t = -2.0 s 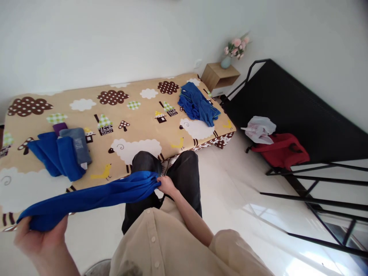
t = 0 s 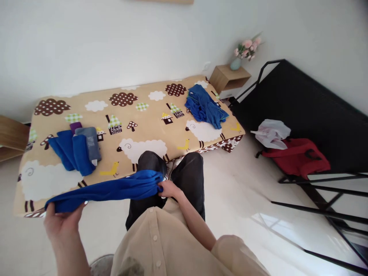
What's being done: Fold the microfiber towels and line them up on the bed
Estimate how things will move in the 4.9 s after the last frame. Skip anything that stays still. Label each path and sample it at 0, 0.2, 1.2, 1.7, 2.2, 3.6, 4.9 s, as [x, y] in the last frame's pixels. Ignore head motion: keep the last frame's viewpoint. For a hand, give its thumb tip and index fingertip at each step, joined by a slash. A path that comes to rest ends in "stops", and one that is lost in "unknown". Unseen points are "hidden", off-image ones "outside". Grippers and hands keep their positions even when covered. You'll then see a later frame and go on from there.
blue microfiber towel: [106, 191] [110, 191] [112, 187] [113, 188] [112, 170] [152, 129] [149, 142]
left hand: [51, 198]/[62, 189] [67, 196]/[71, 186] [71, 187]/[77, 178] unknown
right hand: [160, 194]/[160, 191] [160, 192]/[160, 189] [160, 190]/[160, 188] [160, 189]/[160, 188] [188, 154]/[186, 154] [201, 107]/[199, 106] [189, 148]/[188, 147]

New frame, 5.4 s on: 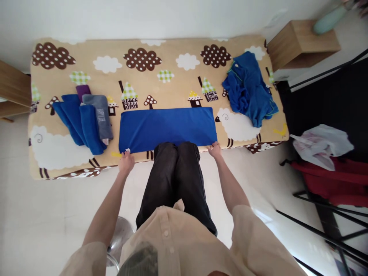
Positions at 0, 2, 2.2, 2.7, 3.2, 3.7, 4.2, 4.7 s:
left hand: [131, 158]/[128, 152] [143, 178]/[147, 174] [131, 149]/[134, 149] [123, 112]/[126, 112] [136, 117]/[135, 110] [147, 139]/[143, 131] [151, 143]/[149, 133] [151, 144]/[149, 134]
right hand: [209, 149]/[211, 144] [177, 138]/[180, 132] [176, 140]/[180, 134] [176, 141]/[180, 134] [176, 141]/[180, 134] [176, 141]/[180, 134] [177, 137]/[180, 130] [201, 112]/[204, 106]

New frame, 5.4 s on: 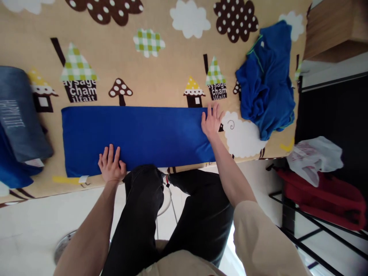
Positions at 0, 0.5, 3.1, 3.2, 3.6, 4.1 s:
blue microfiber towel: [141, 138] [141, 138] [153, 142] [154, 142] [148, 151] hidden
right hand: [205, 112]/[210, 102] [148, 166]/[132, 172] [152, 107]/[151, 108] [151, 104]/[150, 105] [167, 89]/[163, 84] unknown

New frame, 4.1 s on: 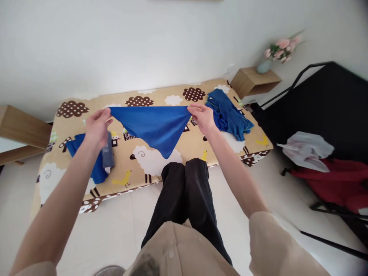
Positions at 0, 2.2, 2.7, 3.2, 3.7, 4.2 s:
blue microfiber towel: [156, 126] [165, 141] [167, 149] stops
left hand: [108, 111]/[112, 113] [150, 162]/[149, 163] [149, 173]/[148, 174] [153, 159]/[150, 161] [151, 133]/[150, 133] [149, 132]/[149, 132]
right hand: [186, 107]/[189, 107] [185, 156]/[188, 155] unknown

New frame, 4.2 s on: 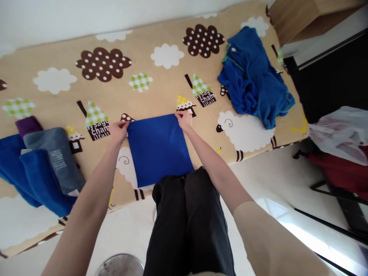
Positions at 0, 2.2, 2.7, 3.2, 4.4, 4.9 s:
left hand: [129, 124]/[128, 122] [135, 189]/[135, 186] [135, 181]/[135, 180] [143, 184]/[141, 177] [135, 172]/[134, 171] [136, 171]/[137, 172]

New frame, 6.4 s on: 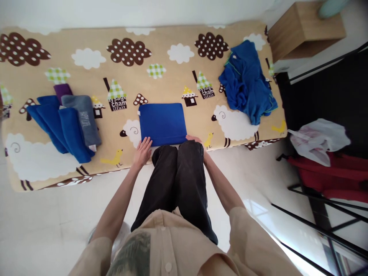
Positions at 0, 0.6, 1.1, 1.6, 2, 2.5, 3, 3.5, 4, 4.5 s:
left hand: [151, 150]/[153, 141] [148, 146]/[151, 136] [148, 151]/[153, 145] [148, 144]/[147, 140] [143, 138]/[143, 138] [143, 136]/[144, 136] [144, 136]/[144, 134] [151, 145]/[154, 136] [146, 143]/[152, 134] [145, 142]/[147, 137]

